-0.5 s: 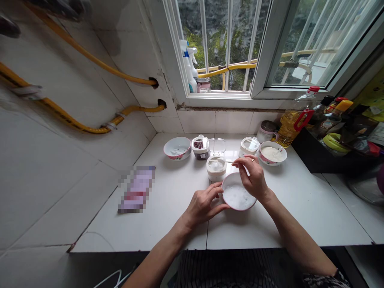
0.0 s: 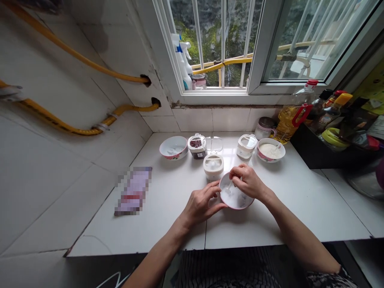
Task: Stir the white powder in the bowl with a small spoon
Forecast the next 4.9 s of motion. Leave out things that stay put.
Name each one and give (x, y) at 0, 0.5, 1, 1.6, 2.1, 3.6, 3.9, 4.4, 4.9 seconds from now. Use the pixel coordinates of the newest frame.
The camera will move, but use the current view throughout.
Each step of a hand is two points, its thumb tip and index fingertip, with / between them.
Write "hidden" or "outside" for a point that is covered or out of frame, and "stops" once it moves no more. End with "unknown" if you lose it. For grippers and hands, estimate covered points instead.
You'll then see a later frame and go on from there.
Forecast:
small white plastic spoon: (230, 185) (233, 181) (235, 179) (226, 159) (234, 173) (228, 159) (226, 161) (231, 188) (232, 189)
right hand: (235, 177)/(232, 182) (240, 171)/(237, 173) (242, 169)/(239, 172) (237, 157)/(234, 157) (242, 164)/(237, 167) (239, 158)/(235, 158) (238, 165)/(231, 166) (235, 180)/(232, 187) (236, 180)/(233, 186)

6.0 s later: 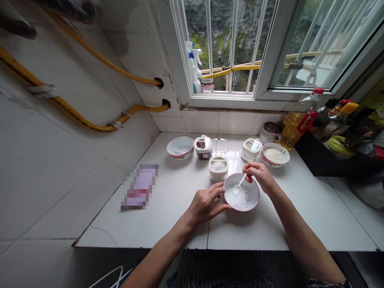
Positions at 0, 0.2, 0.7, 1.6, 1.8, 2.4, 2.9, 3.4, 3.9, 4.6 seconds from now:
small white plastic spoon: (241, 182) (241, 183) (233, 161) (237, 184) (240, 181) (236, 187) (239, 183) (232, 161) (224, 166) (224, 164)
right hand: (246, 172)/(244, 173) (246, 171)/(244, 174) (244, 160)/(241, 160) (243, 175)/(238, 180) (247, 172)/(243, 175) (241, 178)/(238, 181) (245, 172)/(242, 174) (244, 158)/(242, 159) (234, 167)/(224, 171) (233, 165)/(227, 167)

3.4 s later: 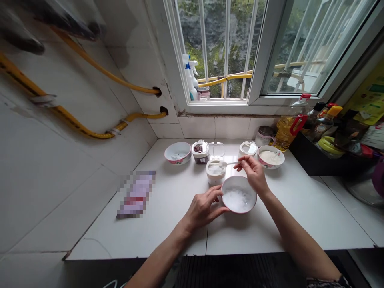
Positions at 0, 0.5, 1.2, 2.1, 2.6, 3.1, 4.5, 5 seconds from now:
small white plastic spoon: (229, 164) (221, 169) (221, 166) (227, 164) (233, 187) stops
right hand: (241, 160)/(238, 161) (231, 170)/(221, 173) (230, 167)/(224, 170) (235, 162)/(233, 162) (240, 178)/(235, 184) (241, 176)/(238, 179) stops

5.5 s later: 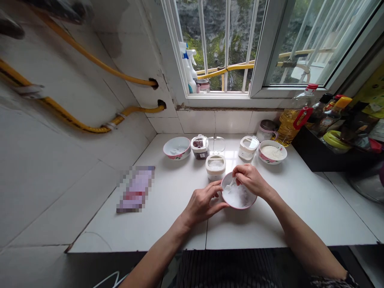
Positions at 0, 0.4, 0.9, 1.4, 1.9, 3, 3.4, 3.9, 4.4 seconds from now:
small white plastic spoon: (232, 183) (235, 181) (236, 179) (229, 164) (233, 167) (237, 177) (228, 159) (236, 176) (235, 182)
right hand: (238, 175)/(235, 180) (241, 172)/(238, 175) (244, 169)/(241, 172) (241, 159)/(239, 160) (243, 161)/(239, 163) (244, 167)/(242, 169) (239, 160)/(237, 160) (245, 167)/(241, 170) (240, 175)/(237, 179)

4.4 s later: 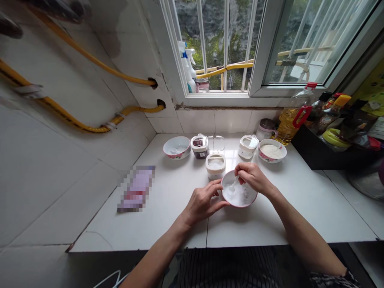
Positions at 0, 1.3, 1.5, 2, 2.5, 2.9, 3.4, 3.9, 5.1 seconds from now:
small white plastic spoon: (235, 181) (234, 181) (236, 179) (230, 161) (236, 170) (232, 183) (236, 178) (236, 178) (229, 158)
right hand: (240, 173)/(237, 178) (241, 172)/(237, 175) (243, 169)/(240, 171) (241, 157)/(239, 158) (245, 160)/(241, 163) (237, 175)/(232, 179) (243, 168)/(239, 171) (245, 167)/(241, 170) (240, 157)/(238, 158)

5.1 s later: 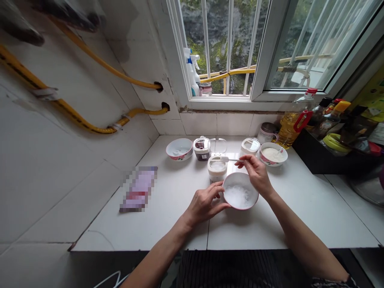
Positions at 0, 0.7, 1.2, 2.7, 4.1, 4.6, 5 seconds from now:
small white plastic spoon: (231, 160) (233, 186) (237, 183) (239, 185) (241, 180) (241, 180) (234, 165)
right hand: (242, 160)/(240, 160) (238, 178)/(234, 184) (244, 172)/(241, 175) (243, 176)/(240, 182) (247, 170)/(244, 173) (247, 169)/(245, 173) (244, 162)/(241, 162)

